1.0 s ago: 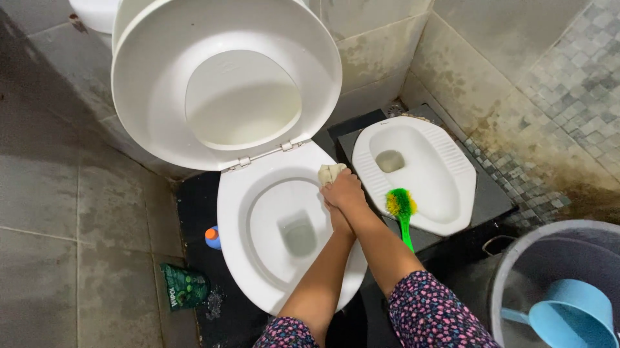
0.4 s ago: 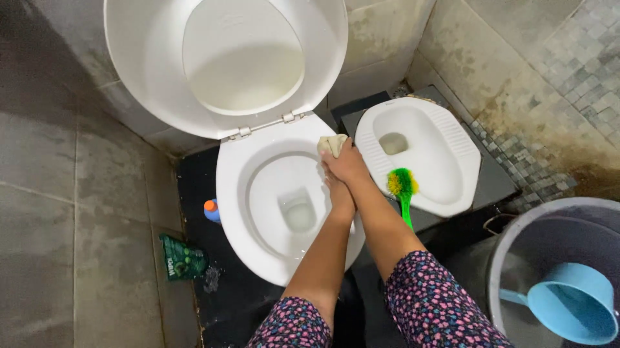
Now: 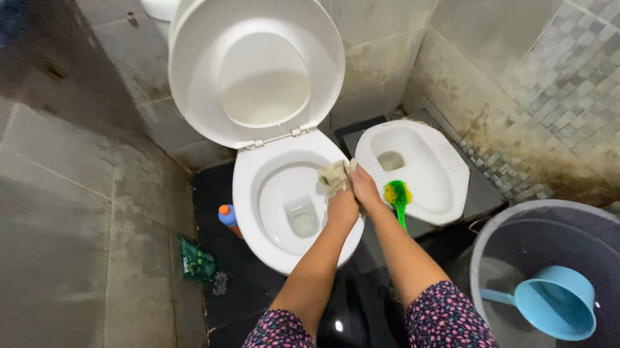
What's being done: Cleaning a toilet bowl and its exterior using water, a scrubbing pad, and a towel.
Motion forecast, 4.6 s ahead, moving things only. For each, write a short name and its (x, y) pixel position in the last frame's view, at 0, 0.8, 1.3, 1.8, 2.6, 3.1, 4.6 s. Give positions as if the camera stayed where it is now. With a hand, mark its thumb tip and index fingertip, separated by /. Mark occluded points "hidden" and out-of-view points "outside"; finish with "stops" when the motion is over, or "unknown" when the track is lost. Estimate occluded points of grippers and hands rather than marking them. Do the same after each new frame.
beige cloth towel: (336, 177) (332, 148) (223, 185) (190, 218) (182, 228) (136, 281) (158, 201)
left hand: (355, 194)/(353, 188) (327, 138)/(322, 130) (196, 170)/(207, 178) (150, 190)/(182, 181) (192, 239)/(203, 210) (104, 277)/(167, 253) (152, 217)/(149, 203)
right hand: (351, 170)/(351, 163) (314, 174)/(346, 118) (211, 186)/(210, 133) (160, 245)/(167, 210) (143, 284)/(95, 233) (150, 242)/(86, 247) (158, 234)/(160, 223)

